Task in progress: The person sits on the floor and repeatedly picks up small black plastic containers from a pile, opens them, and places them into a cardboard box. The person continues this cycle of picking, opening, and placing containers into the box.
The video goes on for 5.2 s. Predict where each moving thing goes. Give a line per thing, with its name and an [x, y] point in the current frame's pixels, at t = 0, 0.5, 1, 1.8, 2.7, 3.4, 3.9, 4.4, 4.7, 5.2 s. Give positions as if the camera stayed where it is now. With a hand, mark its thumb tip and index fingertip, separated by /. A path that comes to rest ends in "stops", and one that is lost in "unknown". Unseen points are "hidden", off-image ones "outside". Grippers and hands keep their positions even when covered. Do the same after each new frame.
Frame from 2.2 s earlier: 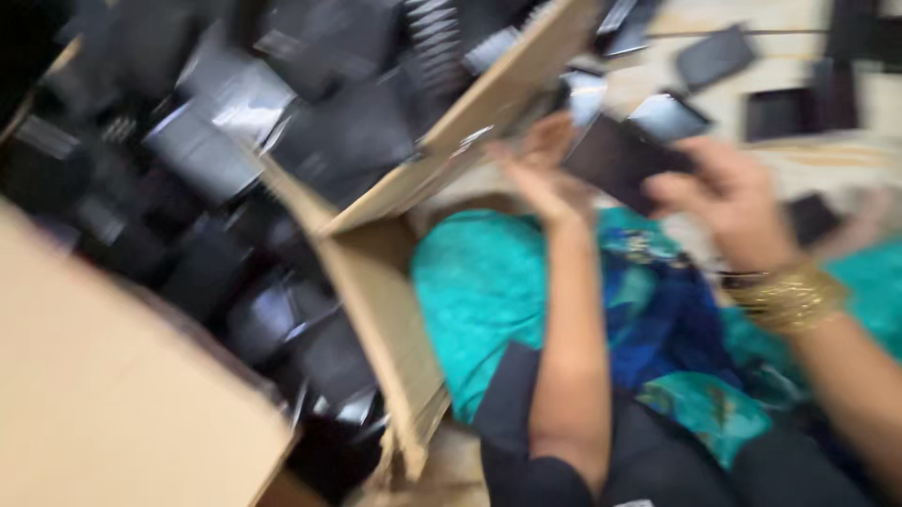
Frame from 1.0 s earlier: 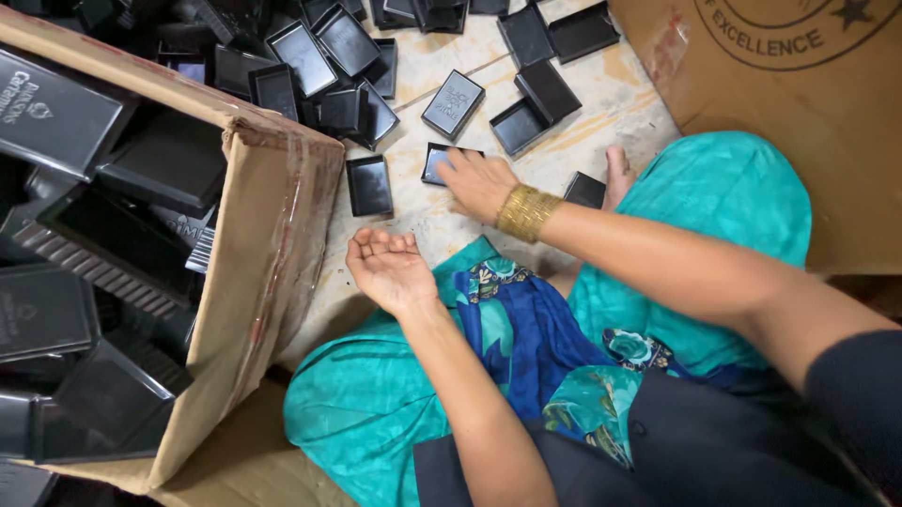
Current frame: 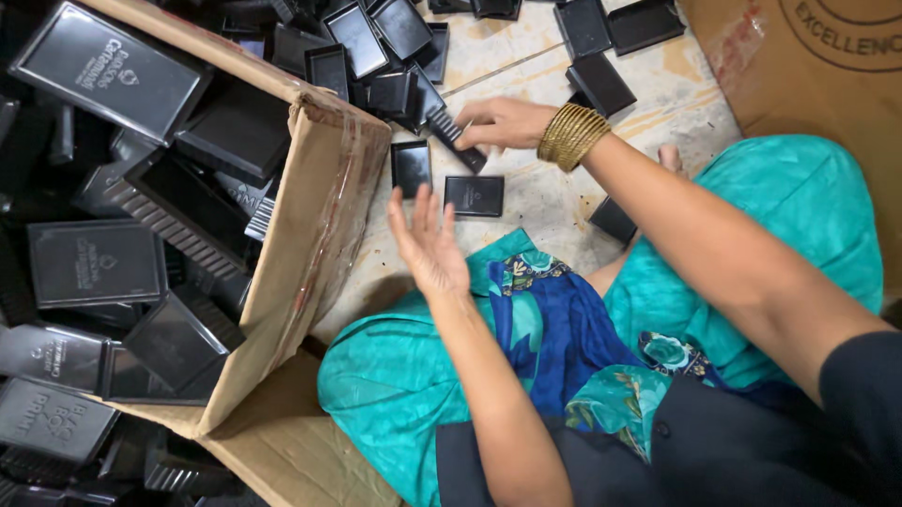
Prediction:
black plastic container base: [474, 196] [457, 167] [463, 145] [435, 213] [465, 222] hidden hidden hidden hidden hidden
embossed black plastic lid: [454, 137] [419, 209] [424, 215] [424, 220] [475, 202] hidden hidden hidden hidden hidden
flat black plastic container: [613, 218] [613, 218] [613, 218] [613, 218] [613, 218] [613, 218] [559, 196] [526, 223] stops
ribbed black plastic lid: [602, 83] [602, 83] [602, 83] [602, 83] [602, 83] [602, 83] [602, 83] [595, 74] [577, 85] [549, 78]
left hand: [394, 216]/[402, 193] [399, 215]/[387, 185] [376, 221]/[375, 180] [384, 218]/[387, 179] [363, 234]/[395, 194] [396, 211]/[407, 200] [401, 213]/[415, 202] [410, 205]/[426, 193] [446, 191]/[452, 181] [441, 190]/[452, 179]
right hand: [459, 150]/[450, 132] [460, 199]/[452, 154] [464, 175]/[461, 117] [445, 246]/[423, 187] [470, 233]/[455, 224] [508, 235]/[498, 220] [546, 209]/[565, 147] [555, 140]/[567, 85] [523, 120]/[531, 109] [526, 116]/[568, 61]

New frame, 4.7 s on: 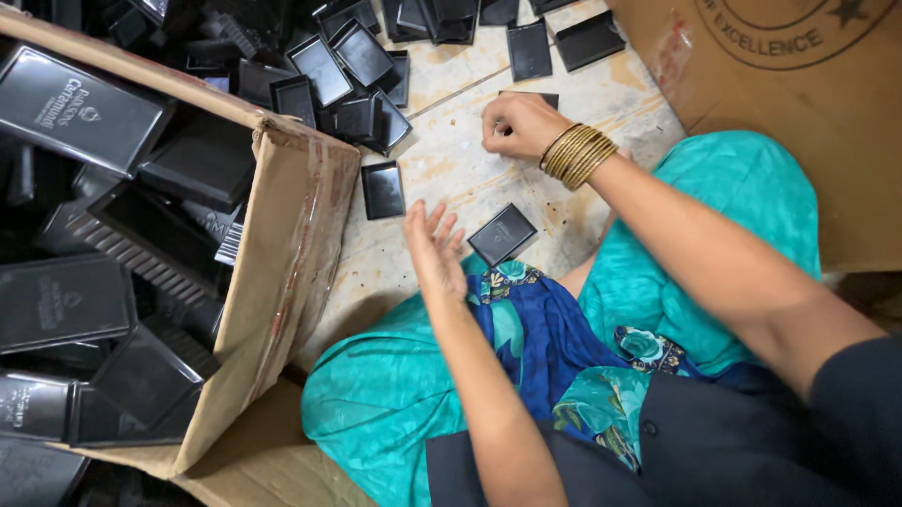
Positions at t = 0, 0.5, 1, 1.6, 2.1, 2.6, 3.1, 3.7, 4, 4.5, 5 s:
ribbed black plastic lid: [533, 103] [507, 98] [426, 142] [407, 211] [418, 223] [458, 194] hidden hidden hidden hidden hidden
black plastic container base: [525, 141] [525, 141] [434, 173] [420, 194] [418, 217] [449, 204] hidden hidden hidden hidden hidden
left hand: [416, 213]/[421, 202] [411, 212]/[421, 200] [416, 209]/[418, 195] [388, 214]/[377, 183] [358, 241]/[370, 215] [341, 256]/[375, 208] [351, 265]/[365, 243] [364, 244]/[378, 235] [350, 256]/[361, 247] [352, 258]/[363, 249] [464, 231]/[438, 202]
right hand: [484, 138]/[491, 128] [487, 135]/[522, 81] [445, 189]/[456, 160] [434, 239]/[416, 162] [443, 237]/[425, 196] [468, 216]/[454, 193] [299, 503]/[266, 498] [498, 210]/[489, 195] [369, 98]/[363, 96] [484, 112]/[486, 107] [430, 161]/[428, 149]

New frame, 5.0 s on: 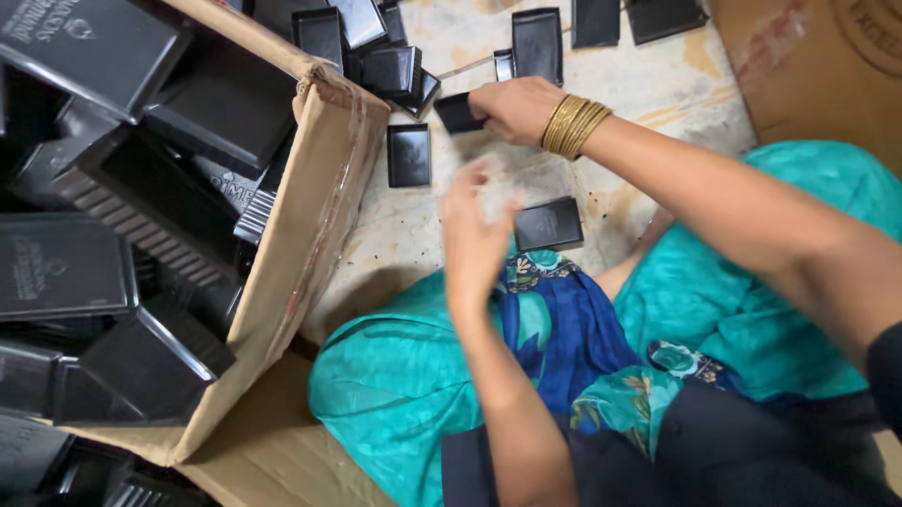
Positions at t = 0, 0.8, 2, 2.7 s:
black plastic container base: [459, 111] [562, 163] [468, 190] [462, 194]
black plastic container lid: [537, 45] [516, 38] [452, 201] [446, 205]
left hand: [508, 211]/[482, 175] [517, 197]/[480, 173] [413, 196]/[408, 156] [410, 194]/[399, 158]
right hand: [477, 125]/[475, 111] [499, 94]/[502, 78] [474, 219]/[459, 145] [467, 226]/[451, 155]

